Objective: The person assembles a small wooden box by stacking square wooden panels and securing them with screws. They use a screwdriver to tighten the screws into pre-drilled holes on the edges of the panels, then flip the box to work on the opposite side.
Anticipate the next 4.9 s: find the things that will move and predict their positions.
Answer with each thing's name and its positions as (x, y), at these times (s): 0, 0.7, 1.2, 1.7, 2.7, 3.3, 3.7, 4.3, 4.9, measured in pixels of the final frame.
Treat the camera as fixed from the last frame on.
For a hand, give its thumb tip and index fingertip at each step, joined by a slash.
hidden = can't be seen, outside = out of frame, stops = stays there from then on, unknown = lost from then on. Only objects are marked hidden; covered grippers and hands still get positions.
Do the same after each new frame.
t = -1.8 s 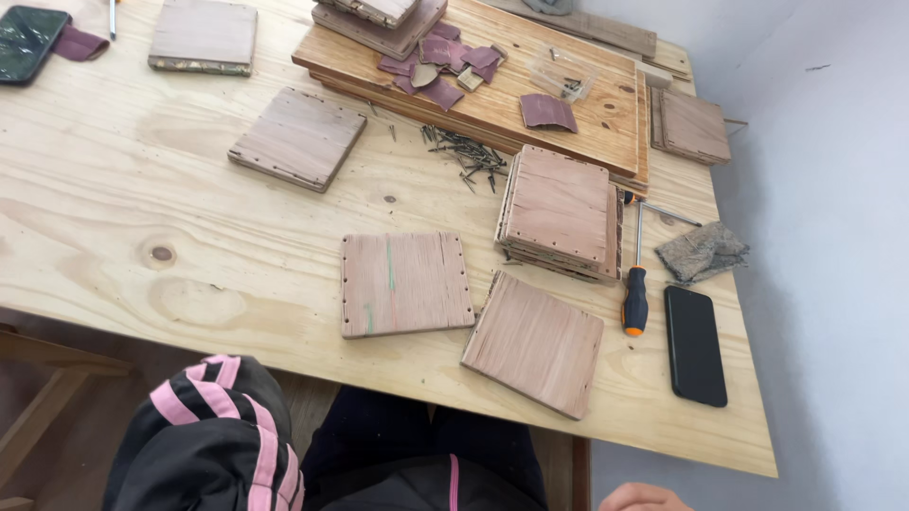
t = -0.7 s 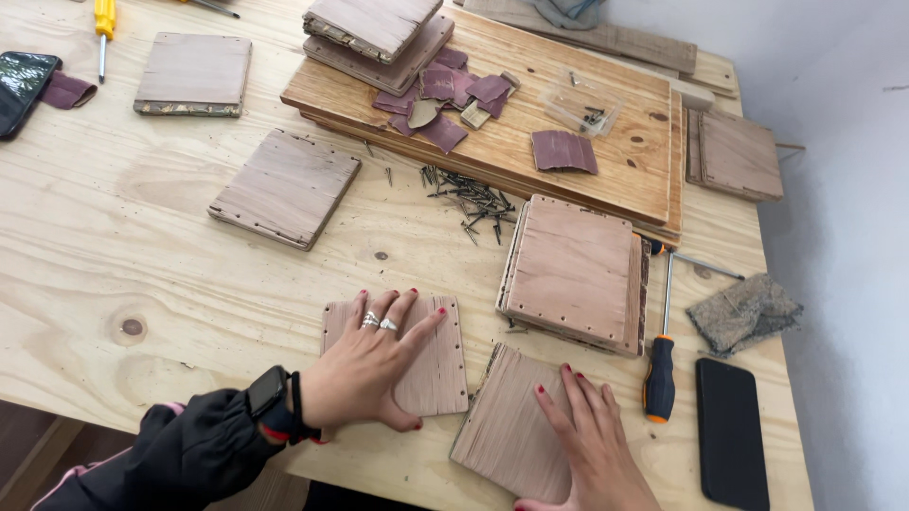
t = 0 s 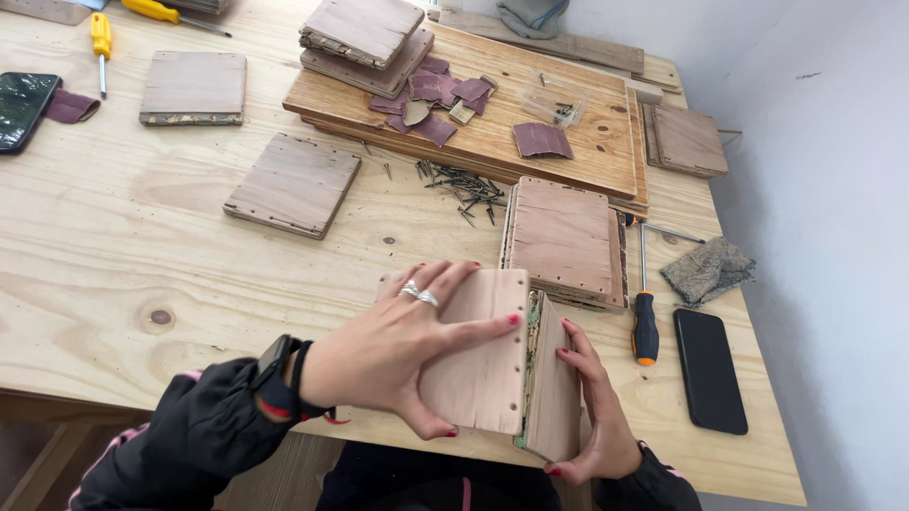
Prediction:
square plywood panel with green marks and drilled holes: (452, 349) (491, 363) (503, 372) (447, 339) (438, 325) (445, 321) (451, 320) (432, 303) (445, 306)
square plywood panel with rough green edge: (551, 380) (569, 437) (558, 468) hidden hidden hidden (485, 423) stops
thin dark screw: hidden hidden hidden hidden hidden (532, 233) (520, 224) (496, 216) (506, 217)
left hand: (456, 447)/(518, 323) (495, 476)/(581, 350) (514, 484)/(594, 353) (446, 454)/(549, 324) (436, 432)/(539, 307) (441, 433)/(539, 315) (453, 435)/(558, 319) (462, 451)/(538, 387) (408, 185)/(461, 228)
right hand: (548, 475)/(559, 355) (534, 480)/(562, 357) (546, 491)/(617, 331) (490, 436)/(554, 306) (492, 198)/(484, 201) (519, 241)/(516, 248) (525, 229)/(520, 230) (497, 219)/(490, 236) (511, 221)/(501, 230)

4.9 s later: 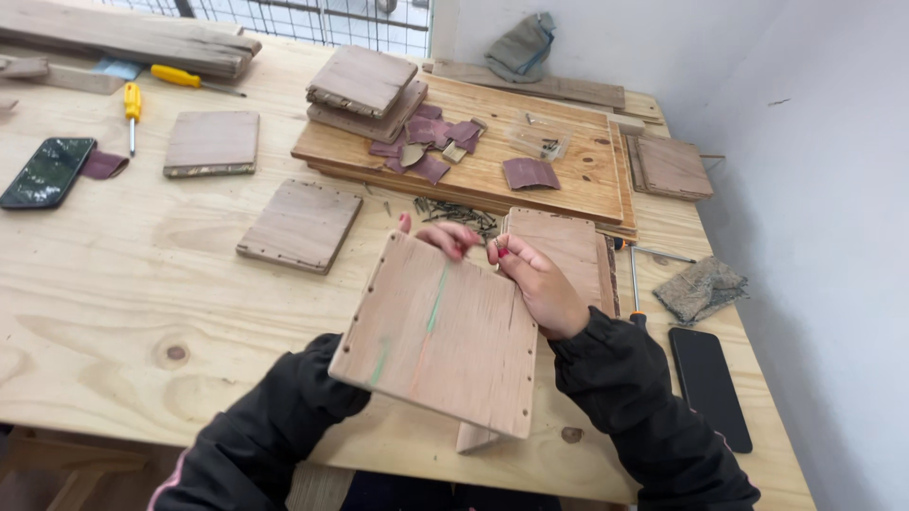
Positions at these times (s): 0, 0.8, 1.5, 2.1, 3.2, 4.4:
thin dark screw: (496, 247) hidden hidden hidden (545, 294) (522, 304)
left hand: (403, 222)/(452, 259) (407, 210)/(433, 270) (405, 206)/(431, 262) (415, 189)/(437, 247) (423, 208)/(441, 260) (406, 214)/(429, 267)
right hand: (500, 250)/(492, 260) (524, 271)/(523, 274) (517, 271)/(514, 275) (516, 278)/(512, 280) (569, 292)/(556, 294) (538, 292)/(499, 296)

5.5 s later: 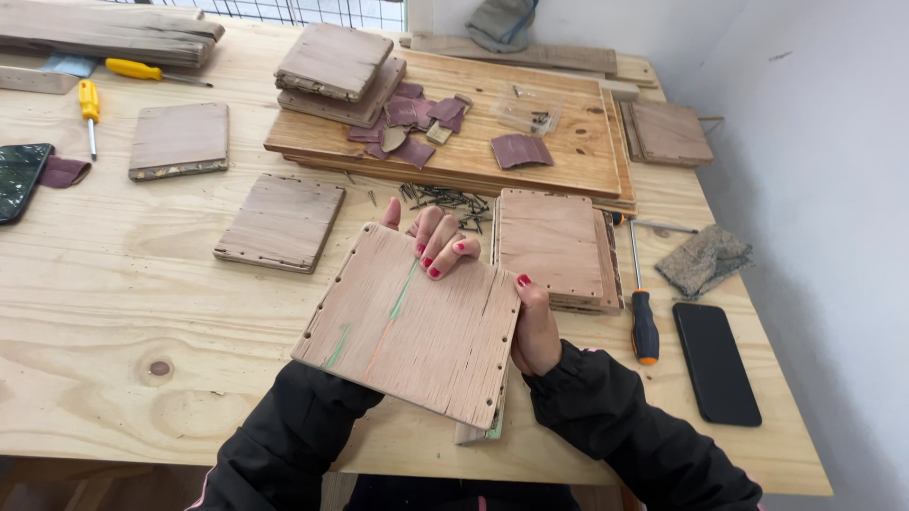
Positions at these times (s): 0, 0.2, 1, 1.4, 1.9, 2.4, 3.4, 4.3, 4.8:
square plywood panel with green marks and drilled holes: (413, 322) (409, 319) (404, 312) (404, 309) (408, 304) (412, 308) (420, 341) stops
square plywood panel with rough green edge: (479, 431) (477, 431) (467, 419) (467, 419) (467, 419) (467, 419) (549, 355) (548, 338) (557, 354)
thin dark screw: (513, 284) (513, 284) (504, 270) (506, 269) (527, 248) hidden hidden hidden hidden
left hand: (396, 199)/(413, 250) (393, 197)/(411, 247) (389, 186)/(399, 239) (386, 184)/(399, 239) (381, 180)/(400, 235) (387, 181)/(402, 236) (485, 280)/(443, 301) (456, 175)/(455, 178) (465, 309)/(455, 302)
right hand: (514, 273)/(506, 298) (521, 269)/(496, 293) (514, 285)/(521, 275) (510, 271)/(514, 263) (541, 238)/(535, 243) (493, 222)/(490, 224) (570, 260)/(558, 299) (566, 259)/(556, 298) (608, 255)/(562, 298)

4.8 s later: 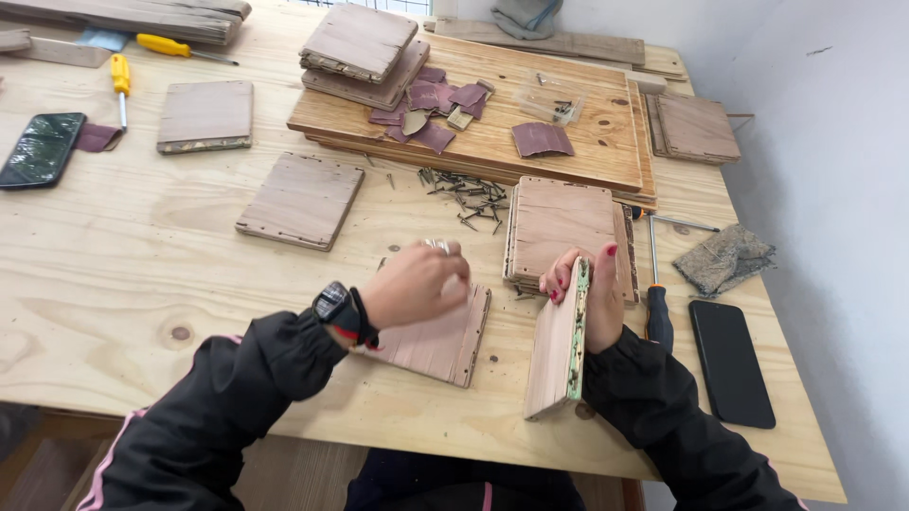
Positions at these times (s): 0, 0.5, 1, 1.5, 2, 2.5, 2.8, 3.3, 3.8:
square plywood panel with green marks and drilled holes: (426, 329) (432, 320) (445, 259) (451, 213) (435, 221) (432, 251) (435, 277) (469, 300) (484, 311)
square plywood panel with rough green edge: (558, 341) (569, 347) (582, 358) (556, 388) (552, 349) (542, 351) (529, 354) (532, 381) (545, 420)
left hand: (471, 294)/(462, 288) (459, 405)/(492, 288) (395, 197)/(469, 186) (371, 134)/(478, 150) (295, 162)/(405, 132) (315, 245)/(410, 191) (325, 288)/(418, 223) (368, 334)/(426, 246) (380, 360)/(426, 245)
right hand: (617, 246)/(568, 288) (622, 257)/(570, 289) (650, 267)/(594, 292) (614, 371)/(599, 349) (601, 365)/(581, 343) (574, 400)/(541, 382) (546, 412)/(518, 390) (527, 413)/(499, 407) (694, 361)/(656, 313)

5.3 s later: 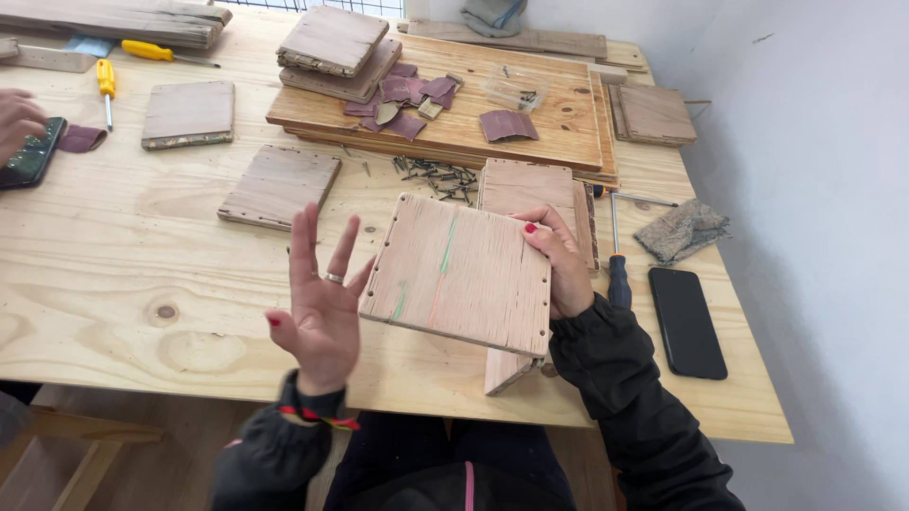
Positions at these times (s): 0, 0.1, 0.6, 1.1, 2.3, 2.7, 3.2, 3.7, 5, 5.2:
square plywood panel with green marks and drilled holes: (460, 274) (458, 276) (462, 281) (454, 282) (438, 260) (448, 260) (432, 244) (434, 253) (422, 248) (428, 254)
square plywood panel with rough green edge: (507, 369) (509, 370) (506, 368) (503, 371) (474, 333) stops
black screw: (315, 275) (317, 246) (348, 273) (340, 268) (487, 183) (492, 183) (482, 168) (517, 197) (510, 227) (514, 229)
left hand: (258, 319)/(298, 213) (359, 363)/(330, 206) (439, 337)/(368, 236) (421, 333)/(363, 233) (452, 165)/(467, 211) (456, 164)/(471, 207) (444, 149)/(460, 189) (437, 159)/(459, 199) (427, 153)/(448, 194) (430, 159)/(452, 200)
right hand: (529, 225)/(519, 218) (527, 225)/(515, 216) (577, 208)/(505, 220) (527, 229)/(498, 225) (557, 195)/(524, 195) (508, 155)/(495, 146) (482, 157)/(485, 157) (534, 177)/(531, 179) (513, 219)/(514, 231) (514, 222)/(516, 234)

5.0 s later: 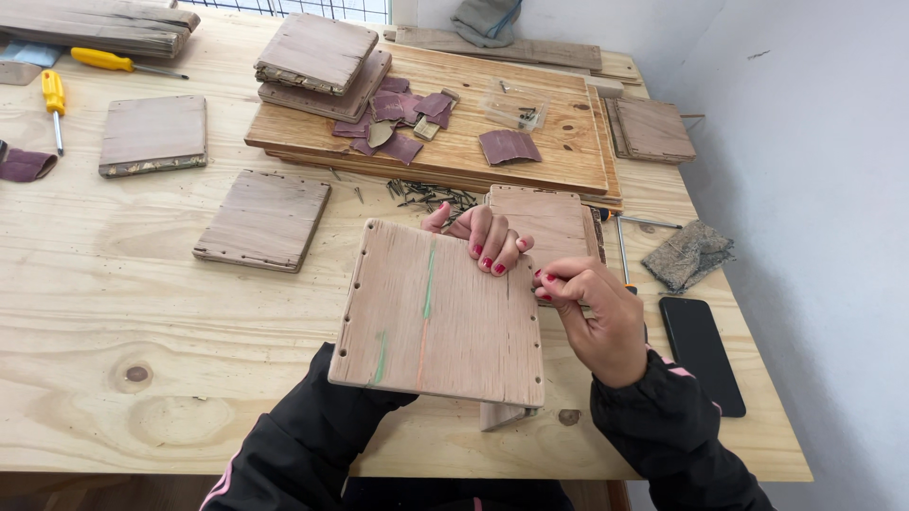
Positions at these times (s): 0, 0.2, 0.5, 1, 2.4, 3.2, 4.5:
square plywood panel with green marks and drilled holes: (440, 311) (446, 316) (445, 319) (449, 314) (452, 260) (501, 241) (501, 245)
square plywood panel with rough green edge: (503, 414) (503, 414) (503, 414) (500, 413) (486, 371) (496, 349) (502, 348)
black screw: (537, 285) (541, 287) (553, 297) stops
left hand: (443, 203)/(468, 251) (445, 209)/(471, 255) (448, 211)/(467, 260) (450, 209)/(478, 255) (405, 308)/(438, 286) (465, 290)/(482, 266) (475, 294)/(482, 259)
right hand: (544, 283)/(544, 294) (545, 285)/(546, 297) (605, 273)/(569, 259) (552, 283)/(517, 283) (546, 261)/(530, 266) (577, 272)/(570, 243) (570, 273)/(559, 249)

